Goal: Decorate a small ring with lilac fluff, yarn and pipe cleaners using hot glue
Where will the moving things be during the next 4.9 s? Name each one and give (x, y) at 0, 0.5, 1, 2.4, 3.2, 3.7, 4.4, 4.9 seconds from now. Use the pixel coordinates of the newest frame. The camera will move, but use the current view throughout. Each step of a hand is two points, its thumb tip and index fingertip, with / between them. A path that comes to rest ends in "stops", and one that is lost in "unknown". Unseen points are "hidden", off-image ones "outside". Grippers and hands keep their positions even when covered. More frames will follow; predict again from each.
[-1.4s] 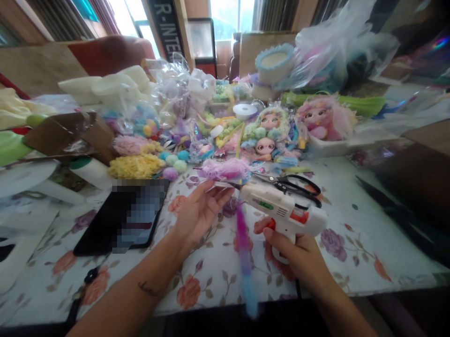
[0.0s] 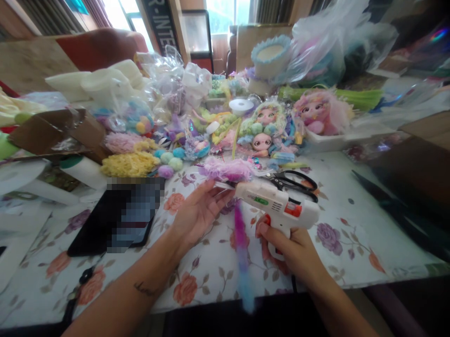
white hot glue gun: (278, 208) (280, 209) (281, 209) (280, 208) (398, 191) (367, 168) (367, 175) (367, 175)
ring with lilac fluff and multicoloured yarn tail: (226, 174) (226, 174) (226, 174) (225, 173) (207, 162) (216, 168) (224, 178) (225, 179)
left hand: (215, 179)/(216, 182) (215, 180)/(214, 182) (214, 181)/(214, 182) (213, 180)/(210, 182) (199, 171)/(201, 169) (207, 178)/(210, 171) (223, 181)/(212, 180) (225, 185)/(216, 181)
right hand: (256, 222)/(258, 235) (258, 223)/(261, 237) (259, 223)/(262, 238) (257, 224)/(263, 239) (357, 206)/(345, 202) (349, 180)/(348, 185) (242, 195)/(238, 202) (242, 189)/(236, 192)

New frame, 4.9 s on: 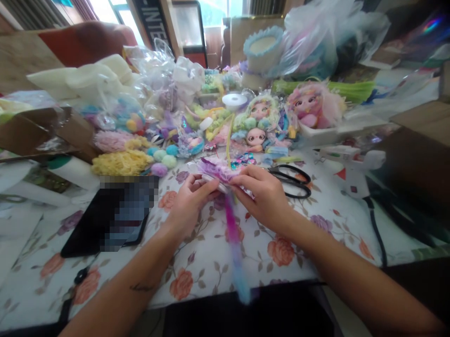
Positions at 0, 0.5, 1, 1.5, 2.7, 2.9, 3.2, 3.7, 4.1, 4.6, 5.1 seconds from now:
left hand: (218, 180)/(209, 177) (218, 178)/(213, 177) (215, 178)/(216, 182) (213, 177)/(221, 181) (211, 175)/(215, 180) (211, 174)/(216, 180) (214, 174)/(221, 179) (215, 179)/(218, 181) (216, 179)/(211, 180) stops
right hand: (235, 184)/(229, 188) (236, 182)/(228, 189) (235, 180)/(225, 186) (237, 180)/(229, 187) (226, 188)/(224, 186) (227, 186)/(225, 185) (230, 185)/(226, 185) (230, 185)/(226, 185) (230, 183)/(224, 182) (226, 183)/(223, 182) (224, 186)/(224, 185)

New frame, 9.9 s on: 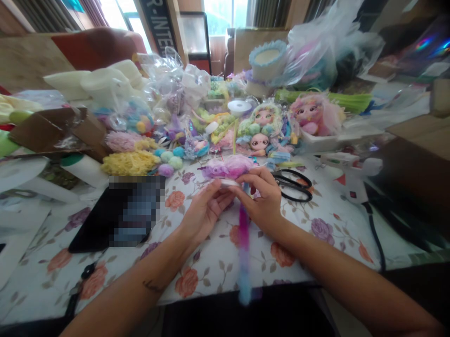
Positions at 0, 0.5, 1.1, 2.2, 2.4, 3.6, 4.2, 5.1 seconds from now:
right hand: (232, 184)/(235, 183) (233, 185)/(237, 183) (234, 185)/(234, 182) (245, 180)/(241, 181) (238, 185)/(233, 187) (240, 177)/(238, 180) (235, 180)/(233, 186) (236, 180)/(233, 187)

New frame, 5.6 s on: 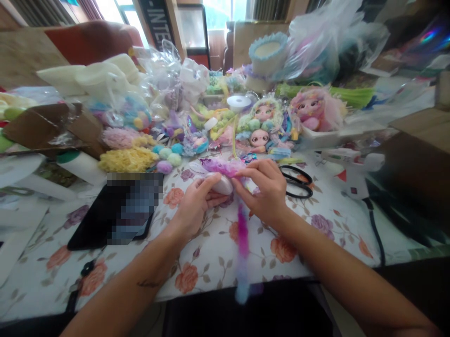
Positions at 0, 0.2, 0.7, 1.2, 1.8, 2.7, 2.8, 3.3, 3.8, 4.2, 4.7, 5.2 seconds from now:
ring with lilac fluff and multicoloured yarn tail: (222, 174) (223, 174) (221, 171) (220, 171) (206, 164) (214, 168) (215, 168) (221, 170) (220, 167) (221, 167) (210, 167) (210, 168)
left hand: (221, 174)/(222, 181) (224, 176)/(223, 182) (213, 170)/(219, 177) (216, 171)/(218, 176) (204, 165)/(201, 168) (223, 176)/(217, 169) (223, 175)/(217, 168) (223, 175)/(217, 173) (208, 167)/(219, 171) (210, 167)/(220, 171) (213, 170)/(197, 168) (214, 172)/(200, 169)
right hand: (238, 176)/(236, 178) (234, 177)/(232, 179) (244, 170)/(242, 174) (238, 175)/(235, 168) (240, 171)/(241, 181) (231, 176)/(230, 179) (233, 175)/(231, 179) (234, 173)/(244, 181) (225, 195)/(221, 198) (225, 196)/(221, 198) (245, 167)/(250, 172) (289, 137)/(288, 133)

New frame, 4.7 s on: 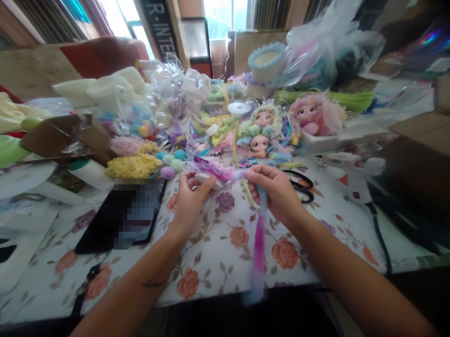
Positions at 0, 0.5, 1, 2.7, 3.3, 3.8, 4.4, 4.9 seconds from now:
ring with lilac fluff and multicoloured yarn tail: (211, 173) (211, 173) (202, 168) (206, 172) (212, 177) (220, 180) (207, 171) (211, 173)
yellow pipe cleaner: (236, 163) (236, 163) (237, 167) hidden (292, 259) (296, 257) (287, 201) (262, 205)
left hand: (214, 175)/(198, 173) (215, 177)/(202, 174) (204, 174)/(194, 174) (208, 179)/(194, 175) (208, 178)/(206, 178) (215, 178)/(218, 177) (200, 169)/(201, 170) (204, 171)/(204, 173)
right hand: (245, 173)/(250, 177) (288, 143)/(287, 139) (259, 191)/(246, 199) unknown

